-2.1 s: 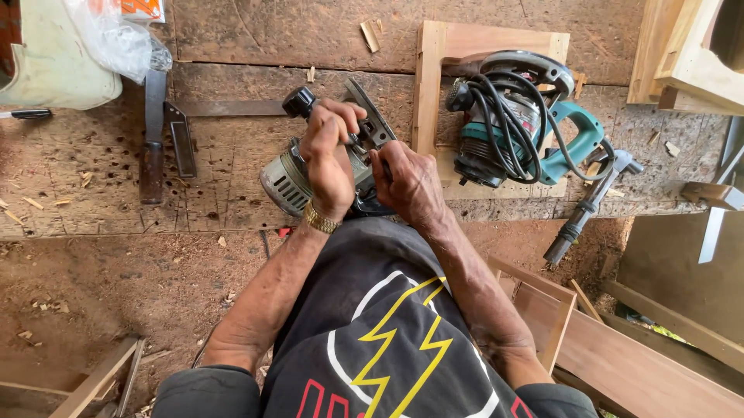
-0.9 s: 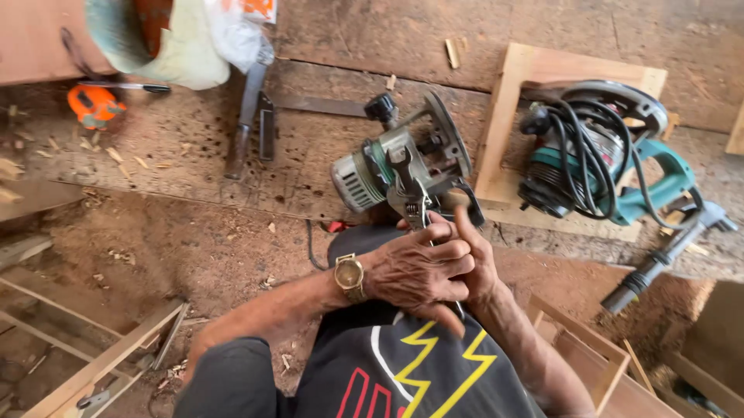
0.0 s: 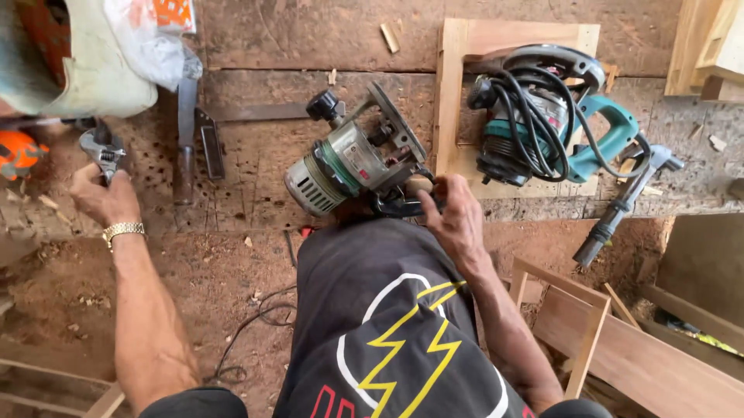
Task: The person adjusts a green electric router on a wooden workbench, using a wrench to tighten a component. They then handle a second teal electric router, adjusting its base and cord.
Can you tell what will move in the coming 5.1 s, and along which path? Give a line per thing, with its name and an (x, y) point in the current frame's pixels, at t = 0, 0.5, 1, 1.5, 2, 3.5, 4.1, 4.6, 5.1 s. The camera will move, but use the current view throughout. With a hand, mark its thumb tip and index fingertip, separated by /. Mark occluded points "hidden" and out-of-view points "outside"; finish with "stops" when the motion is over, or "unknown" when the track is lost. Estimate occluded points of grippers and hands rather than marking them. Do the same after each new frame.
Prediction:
green and silver electric router: (355, 160) (367, 146) (358, 152) (360, 153) (359, 142) (350, 147) (346, 158) (345, 155) (349, 137)
left hand: (118, 172)/(109, 165) (356, 199)/(308, 129) (347, 193)/(319, 130) (355, 199)/(318, 132) (348, 157)/(304, 123) (377, 225)/(322, 174) (389, 260)/(370, 243) (379, 251)/(372, 258) (330, 182)/(289, 144)
right hand: (419, 196)/(435, 182) (405, 170)/(445, 135) (402, 144)/(404, 109) (401, 153)/(410, 103) (402, 147)/(409, 105) (403, 140)/(406, 98) (402, 148)/(405, 104) (395, 143)/(405, 105) (403, 134)/(409, 119)

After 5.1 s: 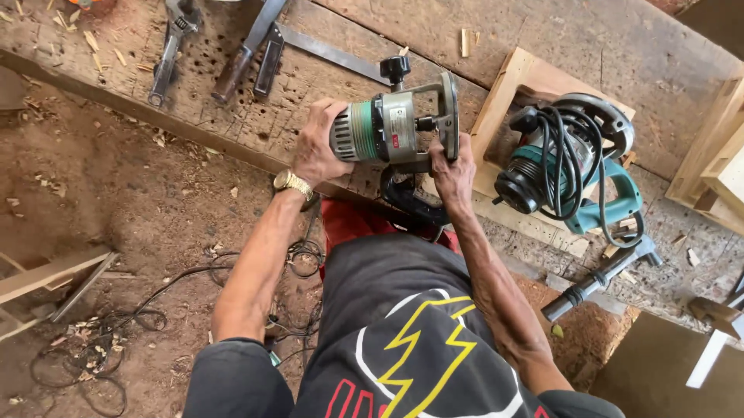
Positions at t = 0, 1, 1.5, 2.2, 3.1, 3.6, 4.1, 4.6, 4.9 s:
green and silver electric router: (392, 128) (368, 126) (368, 126) (368, 126) (376, 127) (366, 137) (371, 146) (386, 128) (351, 130)
left hand: (359, 159)/(344, 107) (404, 156)/(345, 124) (415, 265)/(409, 252) (273, 101)/(273, 105) (426, 302)/(416, 267) (330, 57)/(336, 57) (371, 283)/(361, 266) (311, 228)/(319, 219) (283, 15)/(290, 30)
right hand: (438, 145)/(446, 136) (438, 232)/(434, 223) (418, 262)/(414, 257) (436, 158)/(427, 146) (394, 188)/(429, 148) (415, 148)/(414, 170) (362, 223)/(412, 172) (432, 152)/(429, 176) (394, 154)/(405, 158)

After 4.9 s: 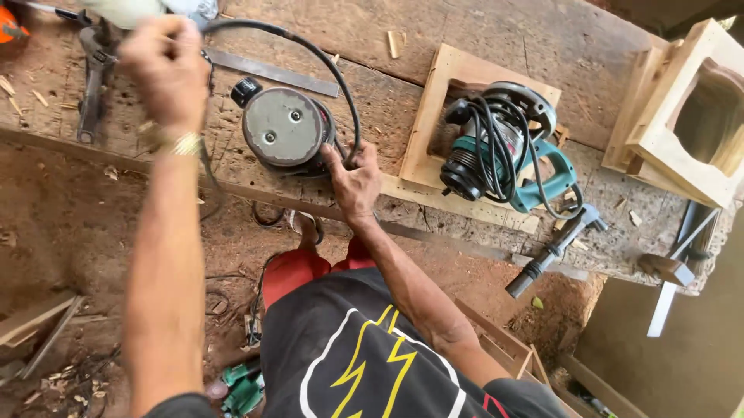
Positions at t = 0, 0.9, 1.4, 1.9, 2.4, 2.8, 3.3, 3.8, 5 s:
green and silver electric router: (287, 130) (307, 138) (309, 142) (300, 154) (289, 144) (297, 143) (297, 144) (291, 143) (291, 151)
left hand: (182, 16)/(194, 32) (303, 243)/(306, 237) (249, 76)/(243, 92) (325, 289)/(306, 280) (267, 275)/(276, 249) (205, 56)/(213, 67) (309, 278)/(290, 252) (303, 268)/(304, 259) (292, 256)/(284, 242)
right hand: (328, 150)/(343, 154) (352, 150)/(359, 137) (344, 154)/(372, 135) (320, 206)/(334, 175) (336, 162)/(335, 146) (334, 153)/(352, 139) (339, 162)/(345, 151) (350, 152)/(338, 153) (331, 155)/(340, 150)

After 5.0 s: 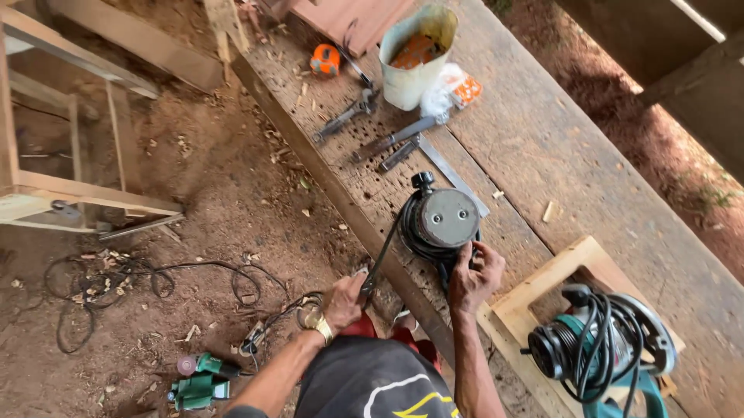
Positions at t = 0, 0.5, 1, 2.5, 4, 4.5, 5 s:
green and silver electric router: (442, 222) (433, 217) (449, 215) (444, 191) (430, 259) (428, 253) (411, 259)
left hand: (364, 293)/(366, 279) (410, 306)/(411, 275) (427, 270)/(413, 242) (373, 213)/(370, 230) (431, 308)/(427, 305) (421, 302)/(422, 304) (404, 307)/(401, 312)
right hand: (467, 244)/(475, 246) (429, 306)/(435, 258) (446, 259)/(449, 261) (486, 242)/(490, 252) (468, 273)/(472, 273) (488, 268)/(478, 272) (462, 280)/(478, 252)

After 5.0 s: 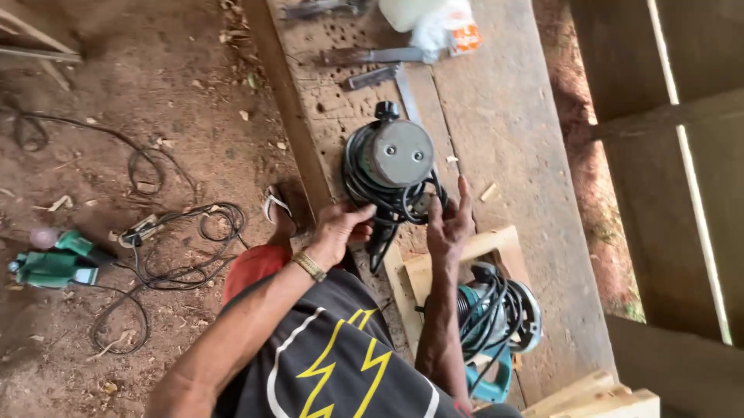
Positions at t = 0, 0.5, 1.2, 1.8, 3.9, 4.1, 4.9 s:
green and silver electric router: (393, 163) (394, 158) (441, 157) (367, 195) (66, 222) stops
left hand: (371, 208)/(366, 213) (385, 209)/(371, 223) (431, 212)/(397, 194) (339, 217)/(319, 239) (162, 242)/(160, 237) unknown
right hand: (434, 198)/(458, 176) (437, 202)/(430, 193) (447, 209)/(440, 194) (346, 240)/(331, 229) (211, 234)/(221, 230) (265, 234)/(275, 232) (643, 364)/(690, 388)

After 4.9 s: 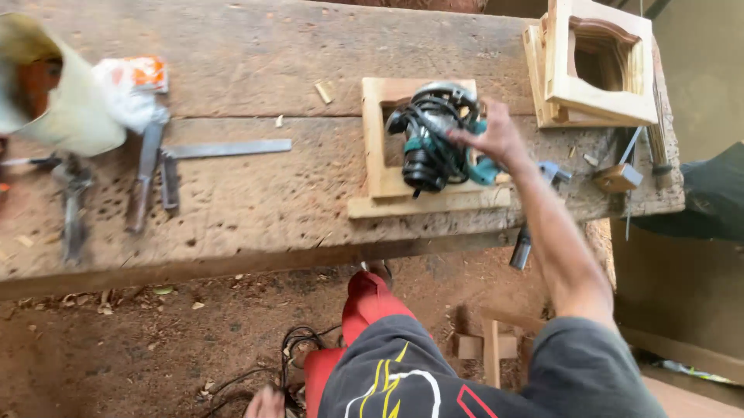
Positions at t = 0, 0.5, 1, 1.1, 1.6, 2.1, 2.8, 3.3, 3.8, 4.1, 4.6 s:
teal electric router with black cord: (439, 137) (437, 142) (424, 184) (391, 200) (307, 245) (312, 236) (322, 220) (307, 219) (314, 222) (295, 231) (311, 228)
right hand: (452, 141)/(483, 105) (464, 186)/(476, 154) (451, 209)/(464, 177) (431, 213)/(436, 184) (360, 236)/(319, 204) (362, 249)/(346, 229) (368, 229)/(351, 202) (344, 194)/(340, 169) (357, 190)/(361, 172) (316, 199)/(313, 167) (346, 204)/(345, 207)

